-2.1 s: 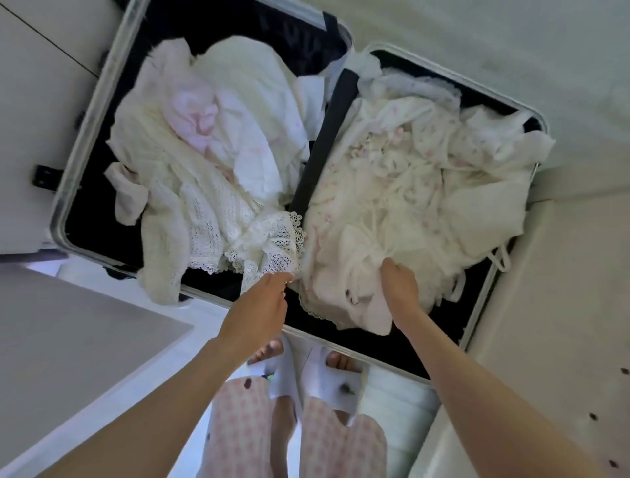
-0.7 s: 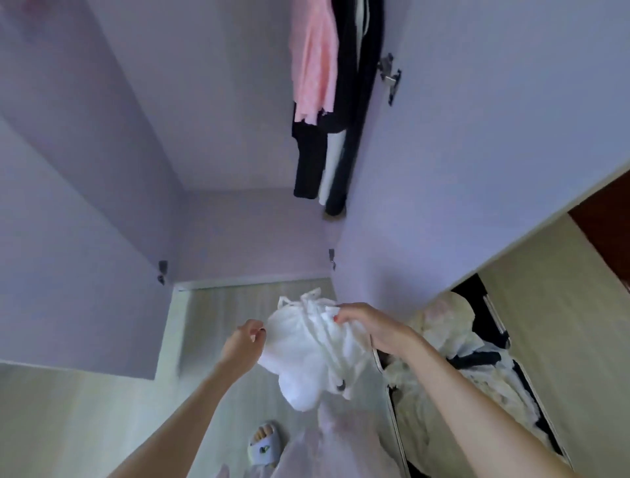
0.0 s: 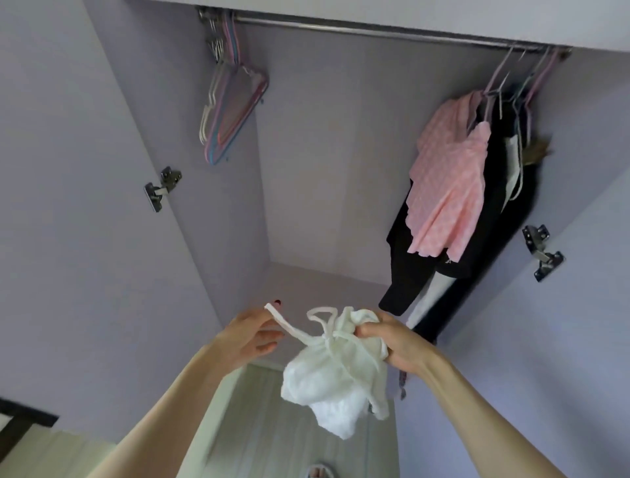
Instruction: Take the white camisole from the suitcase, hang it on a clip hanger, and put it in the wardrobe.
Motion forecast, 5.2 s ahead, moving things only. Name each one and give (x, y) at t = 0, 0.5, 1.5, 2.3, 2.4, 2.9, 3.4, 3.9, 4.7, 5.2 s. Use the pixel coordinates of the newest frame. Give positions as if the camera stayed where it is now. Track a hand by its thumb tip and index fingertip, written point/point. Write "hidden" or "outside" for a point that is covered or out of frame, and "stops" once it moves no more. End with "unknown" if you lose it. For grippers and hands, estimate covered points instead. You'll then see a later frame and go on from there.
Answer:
white camisole: (335, 373) (332, 294) (242, 217) (260, 204) (262, 205) (269, 202) (182, 212) (193, 206) stops
metal clip hanger: hidden hidden hidden hidden hidden hidden hidden hidden (211, 40) (195, 50)
left hand: (281, 310)/(287, 313) (282, 252)/(289, 243) (231, 160)/(235, 157) (271, 157)/(272, 158) (259, 158)/(264, 157) (239, 147)/(241, 146) (181, 127)/(183, 131) (180, 113)/(183, 116) stops
right hand: (351, 336)/(348, 329) (339, 260)/(333, 255) (258, 172)/(256, 176) (282, 147)/(271, 147) (292, 143)/(279, 139) (245, 137)/(242, 129) (193, 92)/(180, 83) (206, 83)/(210, 88) (206, 41)/(211, 61) (199, 63)/(193, 62)

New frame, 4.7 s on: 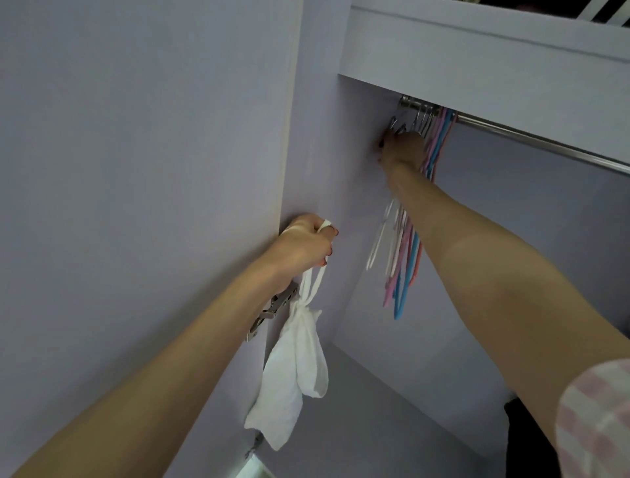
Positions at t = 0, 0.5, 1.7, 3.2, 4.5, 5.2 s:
white camisole: (292, 367) (296, 365) (343, 434) (358, 413) (415, 302) (415, 302)
metal clip hanger: (394, 128) (383, 146) (418, 291) (430, 286) (486, 163) (486, 163)
left hand: (328, 225)/(334, 231) (329, 226)/(336, 233) (379, 317)/(386, 315) (361, 268)/(374, 260) (343, 258)/(356, 224) outside
right hand: (387, 129)/(381, 149) (380, 161)/(374, 160) (419, 288)/(404, 285) (412, 287)/(419, 282) (449, 250)/(463, 241) outside

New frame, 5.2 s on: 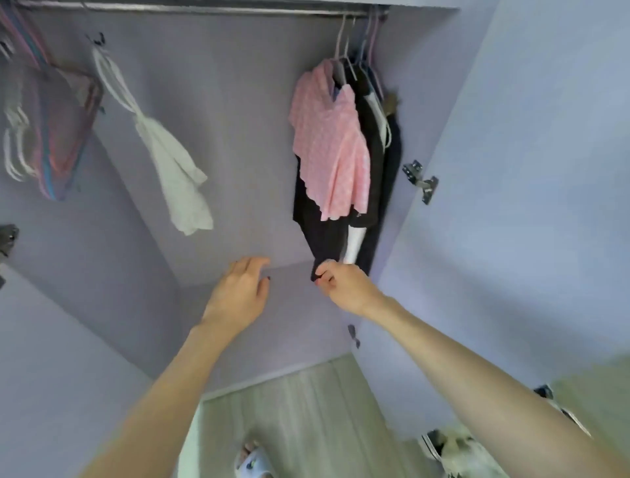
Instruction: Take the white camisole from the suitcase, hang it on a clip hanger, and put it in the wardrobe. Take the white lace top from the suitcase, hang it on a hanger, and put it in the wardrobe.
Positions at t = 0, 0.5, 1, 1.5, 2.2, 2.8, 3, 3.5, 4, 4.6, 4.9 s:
white lace top: hidden (453, 414) (453, 414) (453, 414) (454, 412) (547, 431) (579, 443) outside outside outside (359, 430)
left hand: (263, 276)/(264, 259) (481, 423)/(486, 415) outside (520, 460)/(513, 455) (433, 426)/(431, 419) (520, 424)/(530, 424) (573, 422)/(566, 422) outside outside outside (323, 336)/(333, 330)
right hand: (318, 280)/(317, 274) (551, 470)/(542, 470) outside (588, 477)/(576, 475) (502, 461)/(495, 459) outside outside outside/(627, 466) outside (475, 319)/(446, 313) (356, 298)/(333, 302)

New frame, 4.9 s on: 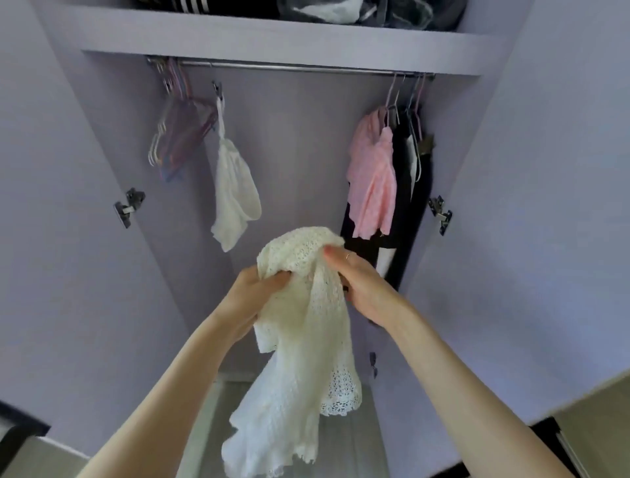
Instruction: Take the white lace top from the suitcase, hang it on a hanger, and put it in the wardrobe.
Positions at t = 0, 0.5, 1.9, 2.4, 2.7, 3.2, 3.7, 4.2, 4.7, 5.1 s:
white lace top: (300, 340) (294, 243) (274, 234) (266, 250) (263, 257) (242, 235) (236, 240) (193, 219) (156, 199) (158, 196)
coral pink hanger: (190, 128) (190, 128) (190, 128) (190, 128) (190, 128) (190, 128) (190, 128) (190, 128) (179, 119) (197, 121)
left hand: (291, 273)/(300, 272) (252, 207)/(248, 211) (300, 171)/(300, 177) (275, 193)/(279, 192) (234, 220)/(234, 208) (191, 200)/(201, 198) (170, 206)/(175, 197) (154, 169)/(159, 164) (144, 154)/(145, 149) (139, 152)/(143, 146)
right hand: (313, 246)/(307, 257) (324, 200)/(318, 205) (305, 179)/(311, 177) (287, 203)/(281, 202) (302, 186)/(304, 188) (275, 179)/(284, 187) (288, 171)/(287, 173) (234, 195)/(237, 195) (168, 120)/(172, 132) (196, 120)/(187, 119)

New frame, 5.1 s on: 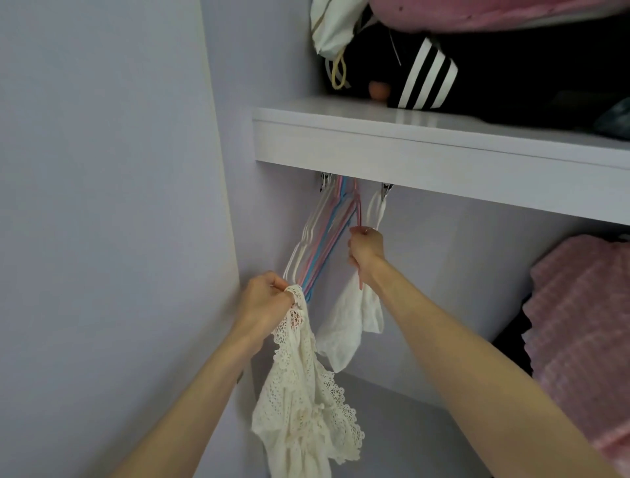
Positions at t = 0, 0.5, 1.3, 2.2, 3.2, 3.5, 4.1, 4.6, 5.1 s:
white lace top: (300, 394) (321, 412) (342, 437) (360, 413) (377, 422) (378, 417) (382, 419) (408, 432) (419, 447)
coral pink hanger: (358, 237) (394, 264) (439, 376) (403, 366) (431, 306) (412, 307) (373, 338) (405, 368) (418, 371)
left hand: (284, 295)/(294, 292) (314, 314)/(324, 311) (329, 328)/(326, 337) (391, 327)/(399, 326) (436, 269)/(417, 309) (408, 265)/(392, 316) (370, 300)/(380, 321) (411, 335)/(407, 356) (441, 341)/(434, 357)
right hand: (357, 236)/(345, 234) (397, 262)/(393, 268) (480, 335)/(455, 356) (453, 315)/(432, 352) (381, 372)/(388, 374) (418, 368)/(420, 368) (497, 414)/(501, 413) (516, 387)/(520, 396) (498, 356)/(496, 364)

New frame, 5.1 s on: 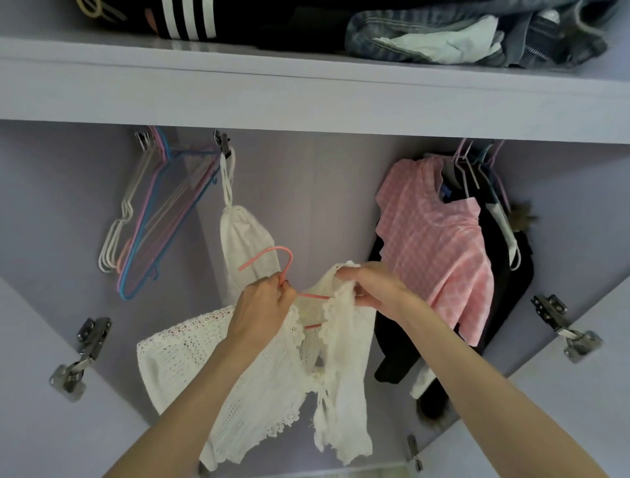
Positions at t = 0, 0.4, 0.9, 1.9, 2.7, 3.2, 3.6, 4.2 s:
white lace top: (281, 375) (292, 350) (305, 345) (316, 348) (426, 294) (423, 285) (432, 284) (446, 307)
coral pink hanger: (281, 310) (281, 296) (316, 263) (336, 262) (464, 187) (453, 181) (463, 181) (504, 187)
left hand: (285, 277)/(282, 293) (277, 257)/(276, 274) (244, 266)/(243, 270) (262, 269)/(262, 255) (334, 178)/(357, 112) (325, 175)/(357, 107) (326, 183)/(354, 111) (377, 313)/(374, 269)
right hand: (334, 274)/(334, 280) (335, 278)/(348, 275) (378, 256)/(393, 272) (400, 263)/(411, 278) (473, 247)/(468, 243) (462, 214)/(462, 207) (480, 216)/(484, 208) (521, 315)/(516, 301)

